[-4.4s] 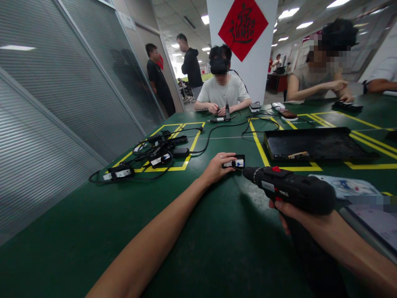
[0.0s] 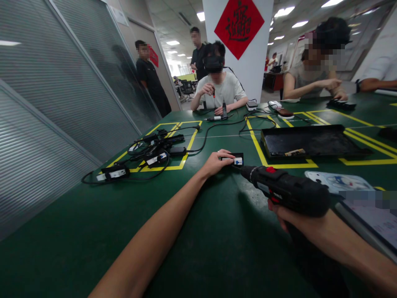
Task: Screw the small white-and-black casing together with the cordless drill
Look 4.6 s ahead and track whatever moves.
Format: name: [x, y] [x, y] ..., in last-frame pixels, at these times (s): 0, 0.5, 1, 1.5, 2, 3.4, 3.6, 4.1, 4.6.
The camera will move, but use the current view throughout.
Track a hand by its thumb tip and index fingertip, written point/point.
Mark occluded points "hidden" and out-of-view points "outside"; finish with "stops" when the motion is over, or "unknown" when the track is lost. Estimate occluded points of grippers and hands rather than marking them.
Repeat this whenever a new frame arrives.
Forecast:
right hand: [272, 204]/[278, 212] [271, 208]/[279, 219] [270, 208]/[279, 221] [266, 209]/[265, 209] [271, 208]/[283, 227] [268, 206]/[280, 224] [266, 212]/[282, 232] [271, 206]/[265, 197] [269, 206]/[263, 201]

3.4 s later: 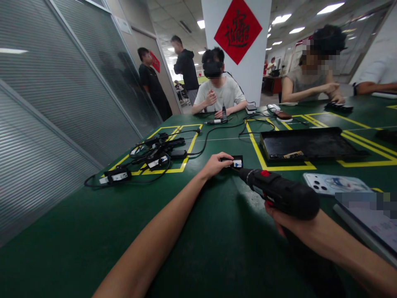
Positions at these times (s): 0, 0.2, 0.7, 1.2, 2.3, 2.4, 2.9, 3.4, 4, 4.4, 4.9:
right hand: [268, 207]/[279, 225] [266, 212]/[281, 232] [270, 207]/[264, 198] [268, 207]/[262, 202] [267, 209]/[268, 212] [266, 210]/[274, 221] [267, 210]/[284, 232] [265, 211]/[281, 231] [265, 210]/[277, 228] [267, 208]/[280, 232] [267, 207]/[261, 201]

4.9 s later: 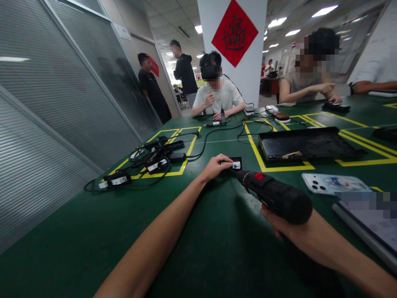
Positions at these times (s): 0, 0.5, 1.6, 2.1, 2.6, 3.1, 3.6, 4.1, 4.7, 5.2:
right hand: [266, 208]/[260, 202] [265, 211]/[259, 186] [266, 208]/[277, 223] [264, 210]/[271, 216] [263, 212]/[279, 229] [264, 209]/[277, 222] [266, 210]/[262, 199] [268, 211]/[263, 194] [266, 213]/[261, 186] [266, 210]/[261, 188]

